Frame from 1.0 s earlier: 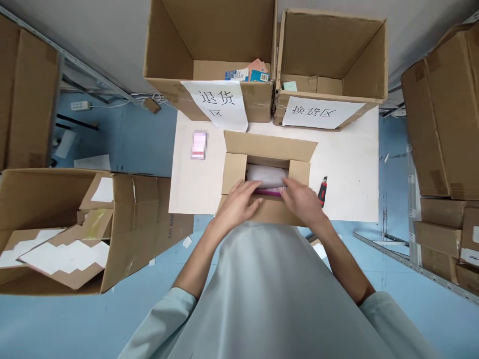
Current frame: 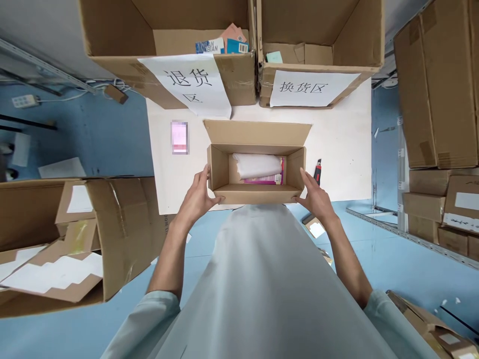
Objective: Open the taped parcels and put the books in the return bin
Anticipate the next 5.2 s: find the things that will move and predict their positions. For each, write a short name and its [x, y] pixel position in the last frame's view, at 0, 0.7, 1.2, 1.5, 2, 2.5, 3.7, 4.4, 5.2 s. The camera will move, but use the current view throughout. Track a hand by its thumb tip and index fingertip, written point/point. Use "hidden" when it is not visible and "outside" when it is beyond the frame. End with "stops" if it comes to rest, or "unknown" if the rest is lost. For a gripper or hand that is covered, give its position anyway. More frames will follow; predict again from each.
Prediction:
open cardboard shipping box: [257, 168] [254, 166] [252, 165] [253, 166] [269, 167] [275, 163] [256, 165] [252, 167] [243, 160]
white foam wrapping sheet: [257, 166] [258, 167] [258, 169] [255, 166] [287, 161] [336, 146] [317, 129] [317, 129] hidden
purple children's book: [265, 177] [265, 177] [265, 177] [265, 177] [265, 177] [265, 177] [263, 171] [269, 177] [275, 156]
left hand: [225, 196]/[210, 164] [262, 168]/[268, 167] [240, 168]/[246, 171] [235, 161]/[241, 165] [277, 149]/[248, 153] [329, 156]/[336, 151] [271, 171]/[276, 158] [275, 178]/[270, 178] [234, 186]/[236, 169]
right hand: [294, 196]/[300, 168] [294, 197]/[296, 169] [294, 197]/[295, 171] [293, 197]/[295, 170] [292, 188]/[311, 145] [342, 157]/[346, 137] [285, 203]/[287, 177] [285, 199]/[290, 177] [300, 177]/[298, 155]

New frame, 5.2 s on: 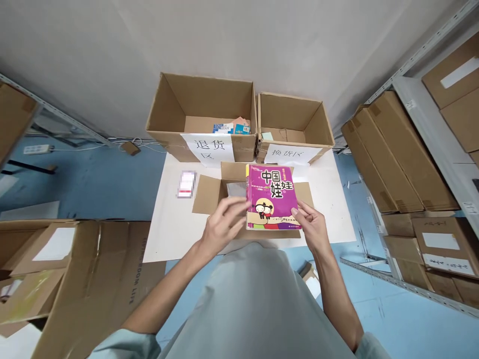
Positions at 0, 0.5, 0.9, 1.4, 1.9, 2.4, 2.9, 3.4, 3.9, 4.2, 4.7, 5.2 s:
purple children's book: [272, 197] [260, 200] [261, 196] [269, 195] [277, 175] [284, 189] [281, 186] [285, 201] [276, 194] [280, 180] [286, 187] [265, 200]
left hand: [245, 216]/[248, 202] [237, 217]/[240, 205] [244, 227]/[249, 211] [240, 201]/[249, 195] [277, 207]/[274, 194] [271, 200]/[259, 183] [277, 209]/[273, 193] [272, 205]/[271, 199] [279, 206]/[274, 191] [286, 193]/[270, 197] [273, 184]/[269, 187] [265, 209]/[252, 195]
right hand: [292, 208]/[290, 196] [273, 218]/[281, 201] [231, 220]/[251, 200] [279, 203]/[276, 194] [278, 211]/[280, 188] [323, 203]/[308, 192] [322, 208]/[308, 195] [319, 213]/[312, 198] [327, 203]/[310, 194] [322, 198]/[314, 202] [336, 188]/[306, 199] [297, 213]/[296, 208]

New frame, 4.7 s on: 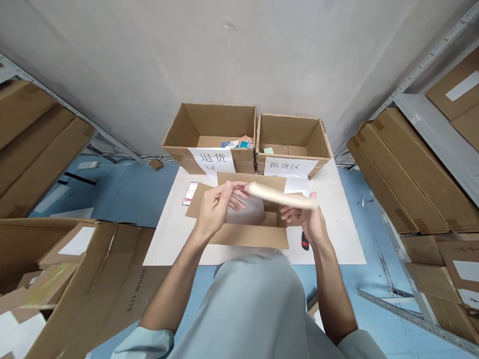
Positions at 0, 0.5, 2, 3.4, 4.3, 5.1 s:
purple children's book: [281, 197] [262, 211] [235, 146] stops
small white packing sheet: hidden hidden [294, 216] [246, 207] [255, 210] [242, 212]
left hand: [239, 182]/[246, 190] [244, 211]/[236, 199] [258, 192]/[255, 185] [228, 204]/[233, 197] [251, 195]/[252, 196] [252, 204]/[250, 205]
right hand: [309, 191]/[286, 204] [278, 218]/[281, 215] [298, 223]/[304, 216] [247, 210]/[241, 204] [315, 198]/[314, 196] [303, 203]/[303, 205]

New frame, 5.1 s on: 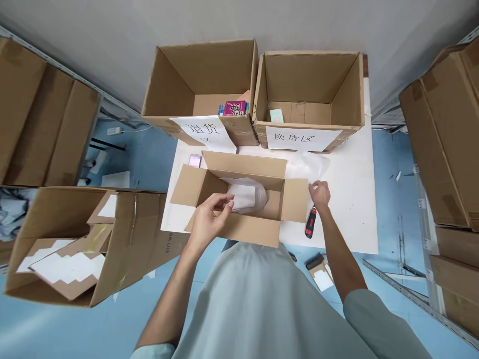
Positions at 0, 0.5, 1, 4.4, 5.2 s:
open cardboard shipping box: [241, 197] [241, 197] [241, 197] outside hidden
white foam wrapping sheet: [311, 170] [263, 187] [212, 197] outside hidden
left hand: [233, 201]/[234, 199] [257, 229]/[262, 189] [178, 199]/[188, 189] outside [164, 287]/[180, 269]
right hand: [312, 185]/[311, 187] [262, 220]/[263, 227] [237, 200]/[243, 192] outside [211, 280]/[227, 262]

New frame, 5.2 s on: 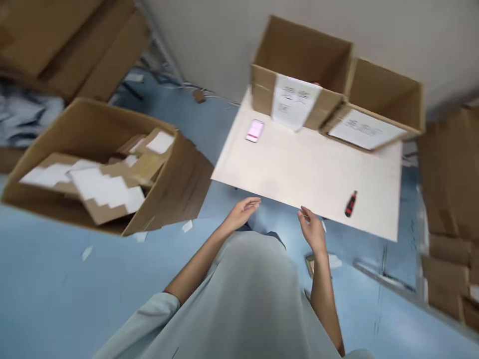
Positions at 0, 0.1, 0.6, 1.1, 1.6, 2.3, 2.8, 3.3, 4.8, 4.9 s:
long taped parcel with white labels: [106, 192] [106, 192] [106, 192] [106, 192] [96, 195] [50, 161] [220, 140] [254, 159] [216, 149] [216, 149]
small parcel with yellow tape: [146, 170] [146, 170] [146, 170] [146, 170] [146, 170] [146, 170] [146, 170] [146, 170] [98, 142] [134, 136]
left hand: [262, 205]/[262, 201] [235, 197]/[238, 193] [136, 194]/[145, 195] [79, 193]/[92, 198] [73, 216]/[81, 216] [22, 193]/[33, 190] [205, 170]/[205, 169] [233, 177]/[236, 174] [76, 161]/[78, 157] [115, 153]/[97, 137]
right hand: [298, 211]/[298, 207] [273, 195]/[276, 192] [174, 168]/[179, 168] [94, 165]/[100, 165] [76, 169]/[95, 169] [58, 133]/[76, 133] [245, 126]/[250, 125] [274, 147]/[277, 143] [91, 141]/[107, 136] [130, 143]/[146, 138]

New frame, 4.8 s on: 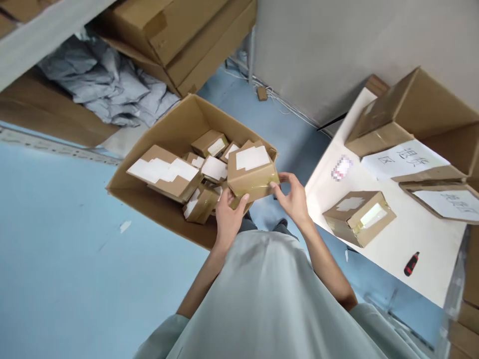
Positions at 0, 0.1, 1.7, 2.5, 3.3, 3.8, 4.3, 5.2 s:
small parcel with yellow tape: [252, 172] [284, 173] [351, 203] stops
square taped parcel with white labels: [163, 172] [163, 172] [163, 172] [161, 175] [346, 188] [405, 211] [394, 210] [394, 210]
left hand: [248, 195]/[238, 185] [279, 193]/[267, 174] [211, 197]/[201, 192] [170, 190]/[170, 192] [346, 210]/[330, 201] [404, 225]/[391, 215] [395, 233]/[402, 229] [253, 206]/[251, 199]
right hand: [272, 183]/[276, 176] [302, 192]/[306, 184] [263, 185]/[260, 181] [188, 179]/[190, 177] [366, 222]/[358, 215] [416, 243]/[402, 235] [402, 235]/[395, 228] [287, 197]/[282, 194]

